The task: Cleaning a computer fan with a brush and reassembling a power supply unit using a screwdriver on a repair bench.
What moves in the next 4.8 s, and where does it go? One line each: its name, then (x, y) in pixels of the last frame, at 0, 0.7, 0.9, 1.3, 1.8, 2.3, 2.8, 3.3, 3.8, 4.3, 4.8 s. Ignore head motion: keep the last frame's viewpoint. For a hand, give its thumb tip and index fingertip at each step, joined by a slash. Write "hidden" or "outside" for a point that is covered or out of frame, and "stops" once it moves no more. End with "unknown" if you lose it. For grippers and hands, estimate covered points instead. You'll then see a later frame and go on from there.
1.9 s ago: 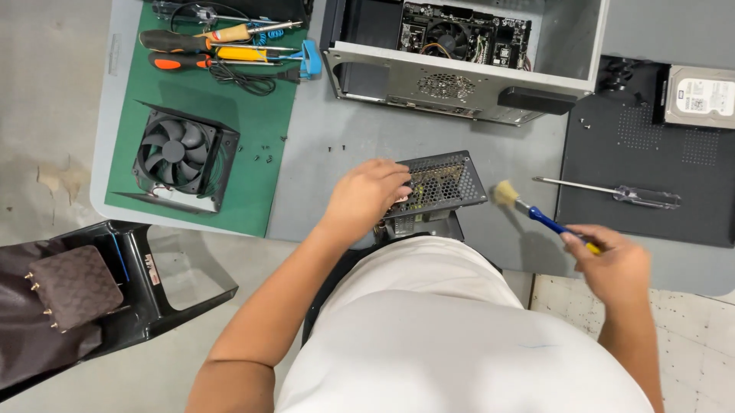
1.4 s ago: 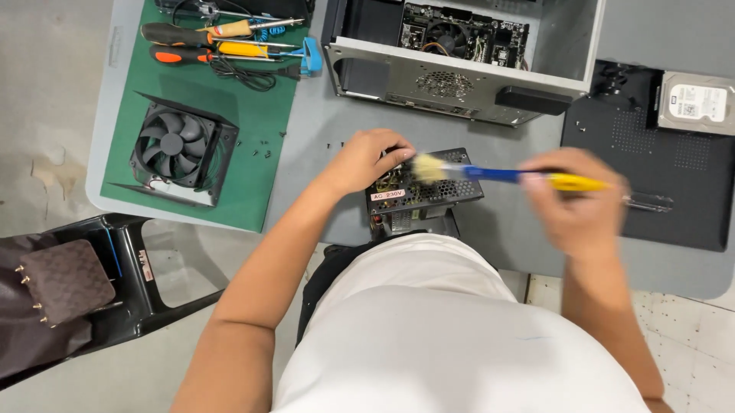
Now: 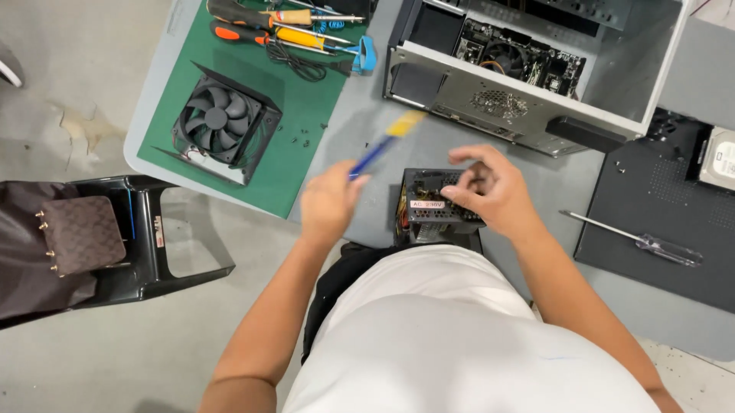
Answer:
blue and yellow paintbrush: (367, 158) (535, 191) (512, 196) (537, 171) (470, 187) (455, 175) (431, 181) (435, 193) (442, 178) (476, 116) (545, 111)
black perforated power supply unit: (442, 204) (458, 201) (449, 204) (462, 205) (449, 212) (456, 212) (449, 215) (447, 220) (453, 211) (462, 205) (462, 203)
black AC power socket: hidden (416, 176) (413, 176) (427, 194) (416, 191) (410, 190) (409, 191) (409, 190) (412, 191) (429, 198) (431, 191)
left hand: (373, 181)/(364, 169) (431, 181)/(438, 169) (431, 185)/(440, 171) (436, 203)/(440, 182) (433, 201)/(435, 181) (436, 199)/(429, 182) (436, 200)/(431, 185) (435, 200)/(427, 188) (437, 200)/(427, 188) (441, 204)/(435, 184) (441, 204)/(434, 188)
right hand: (446, 188)/(451, 154) (500, 179)/(488, 174) (483, 189)/(478, 187) (492, 176)/(485, 171) (459, 195)/(457, 195) (429, 193)/(427, 184) (436, 191)/(435, 183) (433, 199)/(420, 189) (435, 191)/(431, 186) (432, 166)/(433, 167) (478, 143)/(479, 143)

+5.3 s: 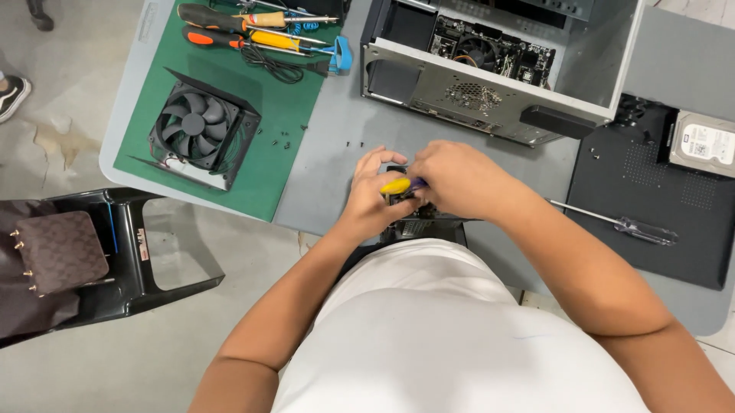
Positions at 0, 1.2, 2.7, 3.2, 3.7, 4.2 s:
blue and yellow paintbrush: (411, 185) (482, 132) (484, 149) (437, 138) (482, 182) (468, 189)
black perforated power supply unit: (432, 210) (431, 197) (436, 200) (437, 201) (441, 198) (441, 191)
black AC power socket: (396, 176) (398, 186) (409, 184) stops
left hand: (422, 200)/(412, 189) (412, 193)/(406, 179) (403, 180)/(407, 170) (409, 180)/(403, 199) (410, 188)/(410, 217) (410, 189)/(406, 218)
right hand: (418, 192)/(417, 185) (440, 172)/(435, 171) (435, 154)/(430, 150) (402, 165)/(397, 163) (440, 206)/(429, 205) (437, 209)/(430, 210)

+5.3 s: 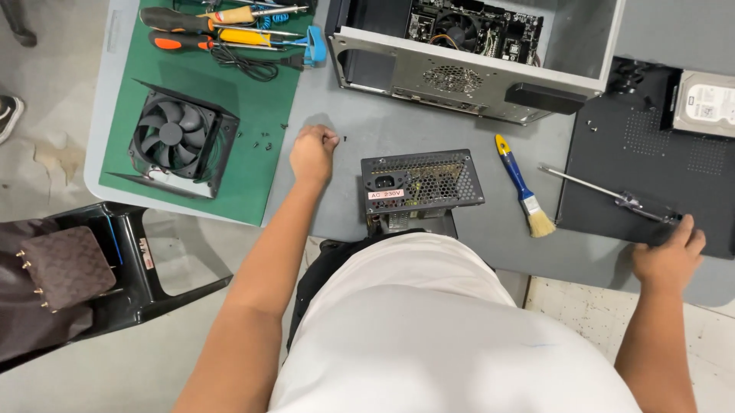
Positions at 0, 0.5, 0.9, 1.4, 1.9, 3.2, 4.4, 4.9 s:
clear-handled screwdriver: (616, 196) (630, 195) (700, 196) (636, 227) (624, 243) (505, 133) (489, 140) (476, 124)
black AC power socket: (385, 181) (385, 181) hidden hidden hidden (394, 181) (399, 194) (396, 191)
small black screw: (331, 139) (367, 165) (425, 215) (415, 218) (411, 215) (377, 195) (368, 189) (376, 192)
left hand: (333, 140)/(332, 142) (366, 162)/(355, 158) (425, 221)/(415, 208) (417, 225)/(404, 210) (413, 216)/(406, 206) (394, 175)/(383, 170) (398, 190)/(383, 172) (396, 189)/(382, 171)
right hand: (646, 246)/(692, 217) (667, 227)/(684, 215) outside outside outside/(732, 267) (573, 77)/(563, 70) (530, 72)/(535, 60) (475, 99)/(499, 61)

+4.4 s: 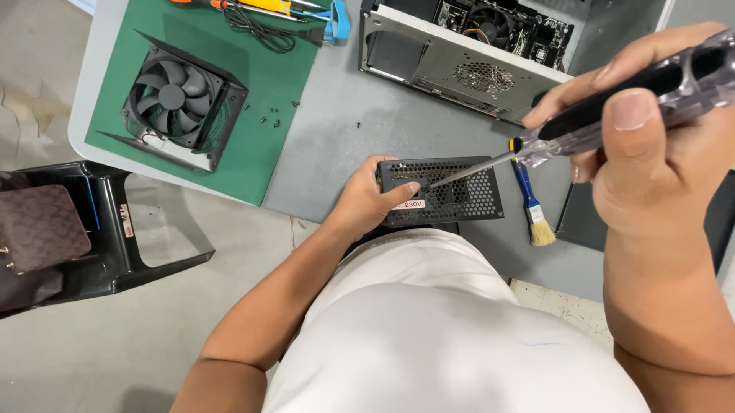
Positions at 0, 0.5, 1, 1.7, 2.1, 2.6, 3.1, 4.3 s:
clear-handled screwdriver: (534, 147) (524, 130) (498, 123) (505, 135) (507, 142) (498, 149) (495, 151) (487, 154)
small black screw: (425, 188) (424, 190) (424, 193) (428, 196) (429, 199) (425, 200) (425, 198) (423, 205)
right hand: (627, 83)/(617, 70) (539, 104)/(572, 66) (524, 91)/(520, 27) (550, 116)/(549, 80) (541, 115)/(557, 68) (537, 105)/(539, 84) (528, 104)/(549, 87) (534, 140)/(527, 91)

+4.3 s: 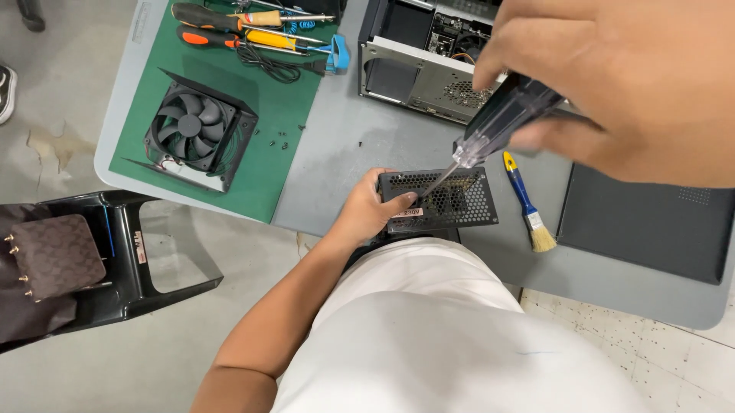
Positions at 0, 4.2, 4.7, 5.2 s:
clear-handled screwdriver: (473, 149) (473, 88) (461, 86) (461, 87)
left hand: (413, 193)/(399, 178) (517, 96)/(488, 98) (504, 93)/(474, 99) (501, 99)/(460, 120)
right hand: (512, 133)/(502, 93) (480, 36)/(502, 25) unknown

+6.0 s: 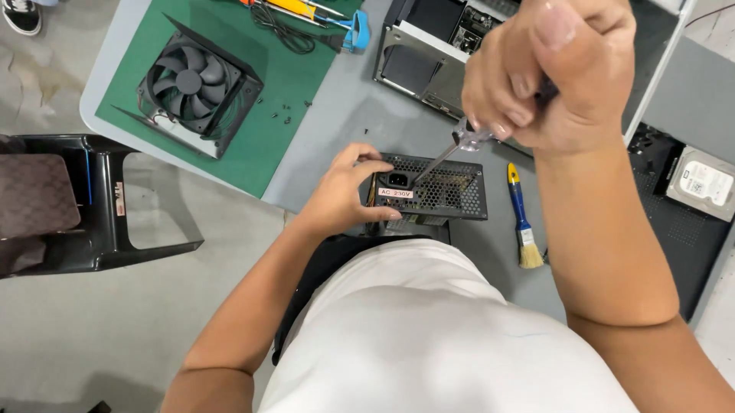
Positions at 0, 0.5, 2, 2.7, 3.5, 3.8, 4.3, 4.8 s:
clear-handled screwdriver: (471, 134) (505, 121) (445, 116) (608, 156) (609, 189) (612, 190) (592, 207) (602, 220)
small black screw: (366, 131) (366, 131) (361, 136) (361, 133) (371, 125) (373, 127) (399, 177) (410, 189)
left hand: (398, 217)/(392, 173) (397, 220)/(397, 173) (363, 151)/(362, 140) (361, 137)/(355, 132) (367, 128)/(367, 121) (373, 126)/(374, 128) (394, 178)/(396, 172) (401, 189)/(403, 181)
right hand: (537, 23)/(530, 92) (572, 123)/(555, 138) (516, 40)/(500, 85) outside/(722, 191) outside outside outside outside

